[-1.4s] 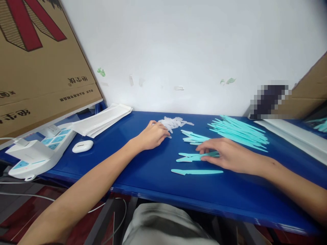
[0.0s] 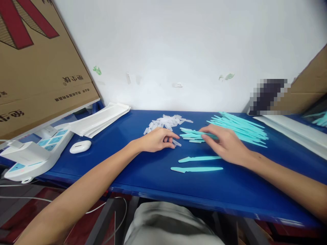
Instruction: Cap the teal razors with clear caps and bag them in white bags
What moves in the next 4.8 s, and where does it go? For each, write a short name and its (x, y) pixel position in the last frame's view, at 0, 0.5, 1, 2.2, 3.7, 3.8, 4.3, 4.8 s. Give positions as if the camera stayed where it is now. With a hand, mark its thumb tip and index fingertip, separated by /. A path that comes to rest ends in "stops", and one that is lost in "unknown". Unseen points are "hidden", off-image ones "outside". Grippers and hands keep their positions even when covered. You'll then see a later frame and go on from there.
clear razor cap: (177, 143) (177, 143) (176, 143) (179, 135) (179, 131) (179, 131) (183, 135) (184, 136)
left hand: (176, 147)/(180, 141) (177, 148)/(178, 143) (177, 147)/(178, 144) (179, 141)/(180, 135) (177, 131)/(179, 131) (176, 131)/(177, 132) (180, 137)/(181, 139) (179, 138)/(183, 141)
right hand: (203, 136)/(198, 134) (203, 136)/(198, 134) (201, 141)/(195, 137) (203, 136)/(200, 135) (202, 138)/(205, 145) (202, 138)/(205, 145) (201, 139)/(204, 146) (200, 141)/(204, 147)

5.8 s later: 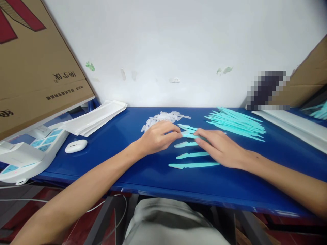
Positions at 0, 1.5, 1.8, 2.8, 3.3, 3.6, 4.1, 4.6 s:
teal razor: (195, 165) (195, 165) (195, 165) (196, 155) (196, 151) (195, 153) (192, 136) (194, 130)
teal razor: (197, 154) (197, 154) (197, 154) (197, 152) (198, 150) (196, 151) (193, 136) (195, 130)
clear razor cap: hidden hidden (151, 135) (163, 139) (170, 141) (170, 139) (173, 139) (172, 131)
clear razor cap: hidden hidden (145, 135) (159, 141) (168, 144) (169, 142) (171, 139) (170, 132)
left hand: (177, 135)/(181, 138) (171, 128)/(159, 133) (152, 115)/(144, 125) (158, 141)/(162, 138) (168, 144)/(169, 141) (167, 144)/(171, 141) (171, 141)/(172, 140) (172, 134)/(172, 134)
right hand: (195, 139)/(196, 143) (205, 127)/(202, 124) (202, 130)/(196, 127) unknown

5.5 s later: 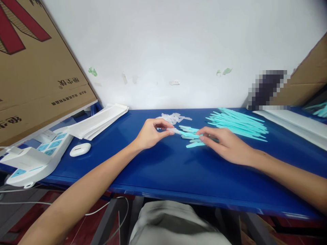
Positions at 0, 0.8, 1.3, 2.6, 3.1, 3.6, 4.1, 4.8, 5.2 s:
clear razor cap: (174, 131) (180, 139) (183, 140) hidden hidden hidden hidden hidden hidden
bunch of capped teal razors: (197, 135) (197, 135) (197, 135) (196, 135) (196, 135) (198, 135) (198, 135) (205, 127) (221, 116)
white bag: (99, 120) (99, 120) (99, 120) (99, 120) (99, 120) (99, 120) (101, 121) (139, 105) (158, 119)
left hand: (176, 134)/(173, 128) (181, 141)/(180, 137) (182, 142)/(181, 141) (186, 144)/(184, 134) (179, 132)/(181, 132) (132, 107)/(134, 109) (118, 114)/(106, 105) (147, 118)/(142, 94) (165, 134)/(166, 109)
right hand: (200, 137)/(195, 139) (200, 137)/(197, 141) (200, 136)/(197, 140) (199, 135)/(194, 138) (198, 137)/(194, 138) (205, 136)/(196, 132) (209, 139)/(193, 129) (206, 131)/(199, 131) (202, 119)/(211, 121)

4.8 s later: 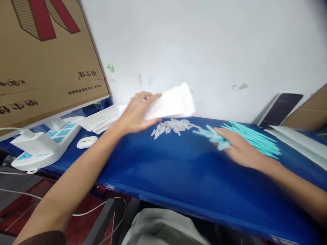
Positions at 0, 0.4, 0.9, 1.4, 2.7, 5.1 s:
bunch of capped teal razors: (217, 138) (238, 130) (234, 133) (236, 135) (235, 131) hidden
white bag: (161, 107) (181, 124) (180, 121) (179, 120) (177, 120) (270, 142)
left hand: (160, 121)/(159, 96) (176, 139)/(182, 115) (174, 136)/(178, 112) (174, 135)/(176, 110) (173, 133)/(176, 110) (253, 150)/(240, 114)
right hand: (218, 143)/(210, 141) (217, 130)/(226, 134) (217, 130)/(219, 135) (217, 129)/(225, 136) (209, 133)/(221, 141) (256, 88)/(275, 100)

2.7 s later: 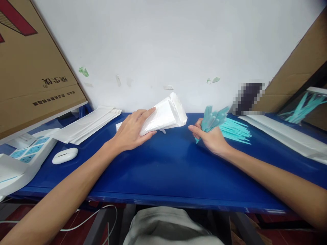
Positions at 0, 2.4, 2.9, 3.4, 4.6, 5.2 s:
white bag: (154, 119) (227, 130) (306, 121) (280, 128) stops
white bag: (88, 124) (88, 124) (88, 124) (82, 122) (92, 124) (104, 121)
left hand: (155, 132)/(155, 109) (220, 138)/(210, 107) (128, 111)/(124, 104) (111, 118)/(104, 112) (118, 119)/(121, 114) (130, 119)/(124, 129)
right hand: (188, 127)/(200, 133) (223, 81)/(239, 90) (302, 111)/(322, 123) unknown

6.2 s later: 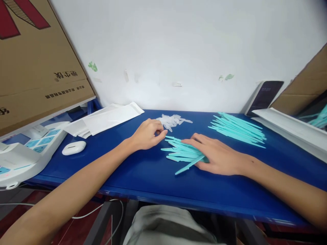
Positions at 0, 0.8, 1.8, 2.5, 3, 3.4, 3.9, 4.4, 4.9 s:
left hand: (167, 131)/(159, 138) (170, 138)/(170, 141) (172, 150)/(160, 149) (174, 148)/(161, 149) (170, 147)/(160, 146) (172, 149)/(155, 147) (177, 149)/(158, 148) (170, 143)/(172, 141) (173, 145)/(174, 146)
right hand: (195, 160)/(180, 141) (194, 165)/(189, 166) (194, 168)/(188, 168) (193, 166)/(184, 167) (193, 165)/(187, 168) (193, 169)/(183, 167) (193, 168)/(182, 165) (194, 157)/(185, 156) (196, 151)/(188, 151)

